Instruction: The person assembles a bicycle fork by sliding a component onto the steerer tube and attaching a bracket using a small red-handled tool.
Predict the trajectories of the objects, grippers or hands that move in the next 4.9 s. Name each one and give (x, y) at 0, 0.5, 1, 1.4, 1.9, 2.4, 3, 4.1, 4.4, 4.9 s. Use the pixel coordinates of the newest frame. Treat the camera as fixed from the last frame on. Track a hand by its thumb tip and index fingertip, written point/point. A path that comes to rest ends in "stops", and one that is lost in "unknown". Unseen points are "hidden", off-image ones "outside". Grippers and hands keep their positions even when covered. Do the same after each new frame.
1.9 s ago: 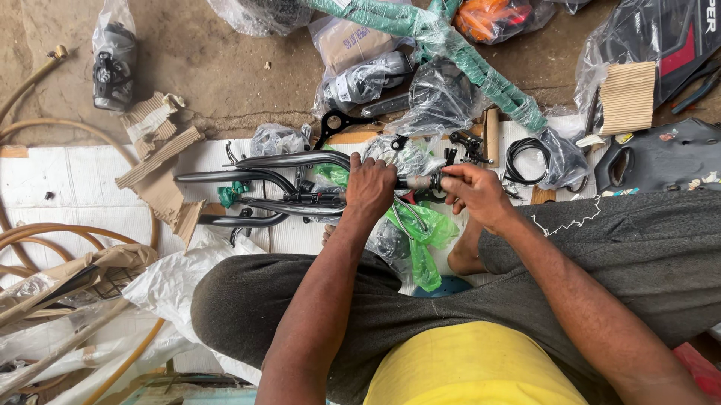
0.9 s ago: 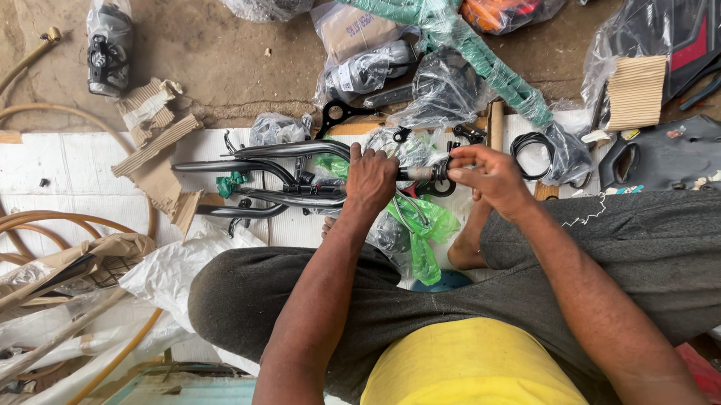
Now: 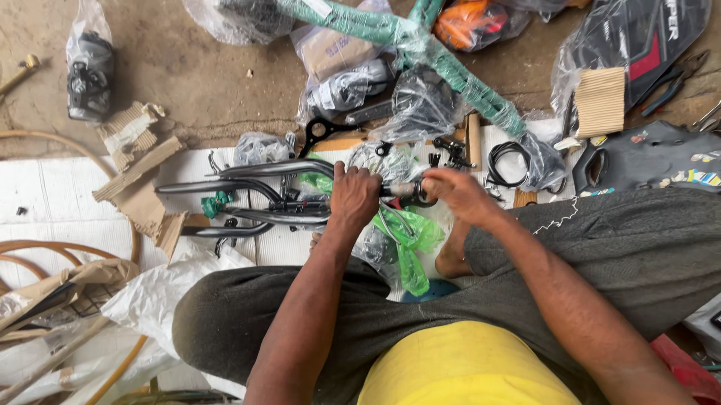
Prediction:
right hand: (428, 188)/(424, 178) (475, 175)/(471, 168) (405, 214)/(395, 194) (415, 197)/(406, 191) (423, 188)/(416, 170) (413, 203)/(407, 178) (417, 179)/(414, 173) (423, 203)/(420, 191) (423, 204)/(421, 187) (426, 200)/(424, 187)

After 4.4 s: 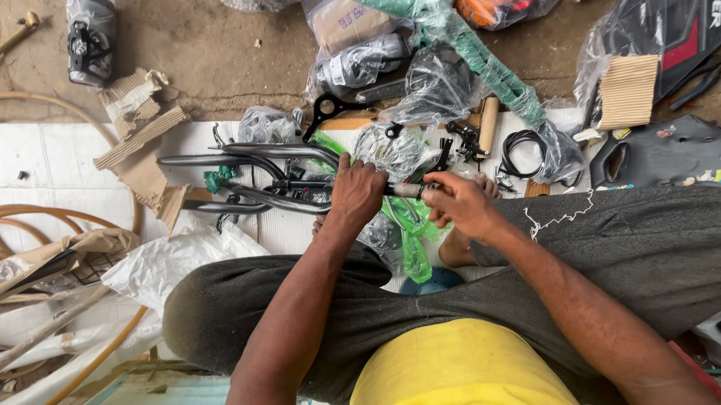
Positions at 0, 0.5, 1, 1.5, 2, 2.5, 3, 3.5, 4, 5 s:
right hand: (429, 198)/(429, 179) (433, 194)/(432, 180) (434, 189)/(432, 174) (436, 195)/(431, 171) (438, 184)/(430, 169) (438, 191)/(430, 173) (435, 190)/(431, 172) (438, 180)/(431, 174) (411, 190)/(421, 166) (436, 170)/(429, 168)

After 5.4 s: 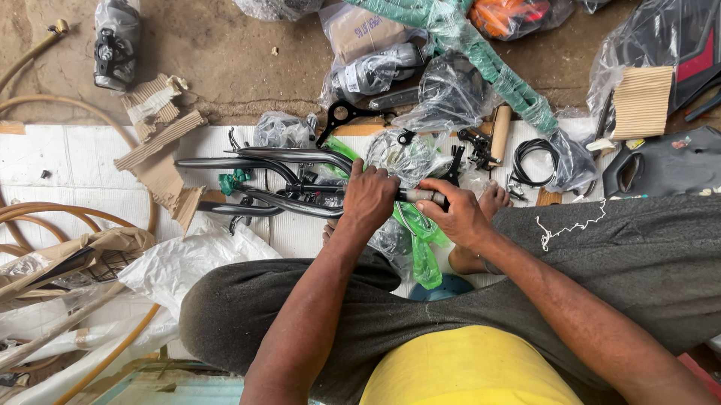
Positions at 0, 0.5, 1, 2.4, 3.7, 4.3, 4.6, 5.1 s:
dark curved metal handlebar: (336, 160) (337, 162) (334, 159) (142, 142) (240, 115) (221, 89) (213, 101) (208, 111)
black collar ring: hidden hidden hidden (142, 165) (237, 113) (231, 101) (220, 109) (212, 119)
left hand: (387, 189)/(390, 189) (386, 188)/(389, 187) (383, 189)/(390, 188) (163, 162)/(105, 144) (264, 134)/(234, 85) (259, 118)/(227, 75) (247, 125)/(217, 84) (229, 131)/(216, 90)
right hand: (420, 208)/(423, 188) (421, 208)/(430, 186) (427, 206)/(426, 187) (397, 128)/(398, 119) (403, 122)/(404, 118) (397, 115)/(394, 113) (401, 110)/(402, 110) (404, 115)/(405, 105)

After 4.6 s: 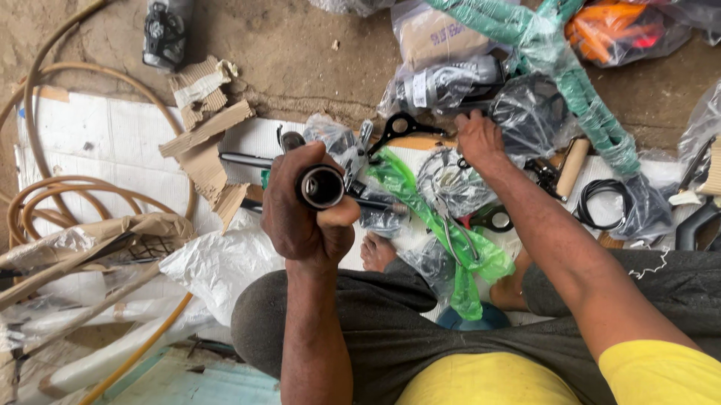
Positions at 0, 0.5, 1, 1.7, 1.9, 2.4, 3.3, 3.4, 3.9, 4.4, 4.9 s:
dark curved metal handlebar: (313, 178) (308, 193) (303, 175) (311, 176) (316, 177) (324, 157) (269, 313) (291, 368) (389, 312) (472, 307) (511, 311)
red-handled metal pliers: (454, 236) (454, 236) (454, 236) (454, 236) (454, 236) (454, 236) (454, 236) (454, 236) (438, 227) (541, 259) (705, 278)
small black ring: hidden (463, 129) (458, 128) (482, 130) hidden hidden hidden hidden (644, 321) stops
black collar ring: (320, 187) (312, 202) (311, 198) (323, 198) (325, 204) (336, 187) (254, 319) (274, 312) (361, 283) (480, 277) (538, 282)
left hand: (351, 215)/(316, 151) (335, 229)/(315, 159) (346, 220)/(315, 157) (359, 214)/(325, 157) (362, 220)/(329, 160) (375, 212)/(338, 146) (293, 254)/(263, 248) (261, 330)/(226, 316) (423, 257)/(403, 249) (402, 298)/(510, 225) (474, 303)/(564, 237)
right hand: (463, 125)/(463, 124) (465, 130)/(467, 118) (461, 138)/(467, 133) (496, 142)/(488, 139) (484, 131)/(480, 129) (479, 133)/(474, 127) (570, 219)/(572, 213) (532, 216)/(536, 211) (442, 242)/(443, 221) (553, 300)/(553, 249) (598, 320)/(642, 278)

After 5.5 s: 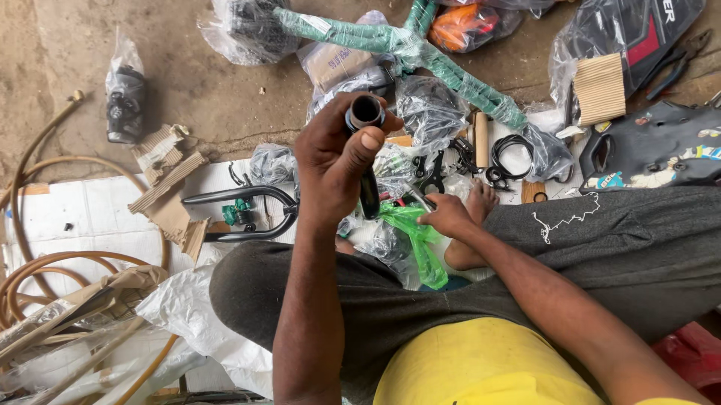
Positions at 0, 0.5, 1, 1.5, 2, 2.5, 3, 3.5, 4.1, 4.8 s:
dark curved metal handlebar: (366, 163) (372, 162) (400, 182) (410, 197) (362, 164) (297, 164) (349, 163) (357, 153) (277, 153) (229, 175)
black collar ring: (365, 115) (369, 114) (416, 136) (432, 153) (494, 104) (465, 145) hidden hidden hidden hidden
left hand: (374, 139)/(380, 111) (379, 134)/(384, 96) (420, 151)/(421, 113) (434, 178)/(423, 111) (398, 144)/(385, 124) (265, 168)/(297, 126) (361, 166)/(331, 117) (391, 159)/(358, 117) (307, 115)/(297, 119) (243, 132)/(232, 132)
right hand: (422, 223)/(429, 207) (424, 158)/(428, 139) (430, 171)/(405, 118) (434, 167)/(421, 153) (490, 116)/(486, 106) (466, 151)/(465, 140) (371, 138)/(365, 111) (494, 122)/(498, 103) (680, 146)/(693, 140) (546, 149)/(551, 143)

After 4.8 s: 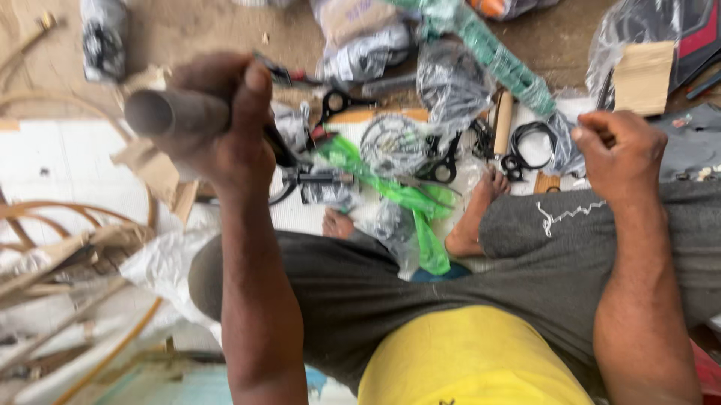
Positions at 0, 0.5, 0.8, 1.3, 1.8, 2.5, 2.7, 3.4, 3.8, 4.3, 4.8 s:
dark curved metal handlebar: (231, 121) (296, 69) (267, 56) (288, 54) (273, 64) (267, 77) (274, 62) (277, 74) (285, 77) (281, 78) (278, 98)
black brake lever with clamp: (482, 135) (482, 135) (482, 135) (482, 135) (491, 109) (490, 116) (511, 108) (451, 107) (432, 138) (432, 146) (435, 139)
left hand: (250, 69)/(237, 69) (323, 22)/(314, 19) (288, 9)/(279, 8) (312, 10)/(298, 5) (298, 20)/(287, 17) (288, 35)/(281, 41) (296, 26)/(291, 31) (303, 36)/(295, 40) (315, 43)/(309, 45) (302, 53)/(287, 52) (296, 90)/(275, 70)
right hand: (580, 127)/(586, 120) (586, 86)/(592, 72) (492, 145)/(499, 137) (509, 128)/(510, 141) (494, 137)/(485, 127) (488, 143)/(488, 135) (511, 112)/(517, 103) (495, 110)/(484, 96) (439, 140)/(444, 142) (411, 183)/(434, 172) (444, 156)/(436, 151)

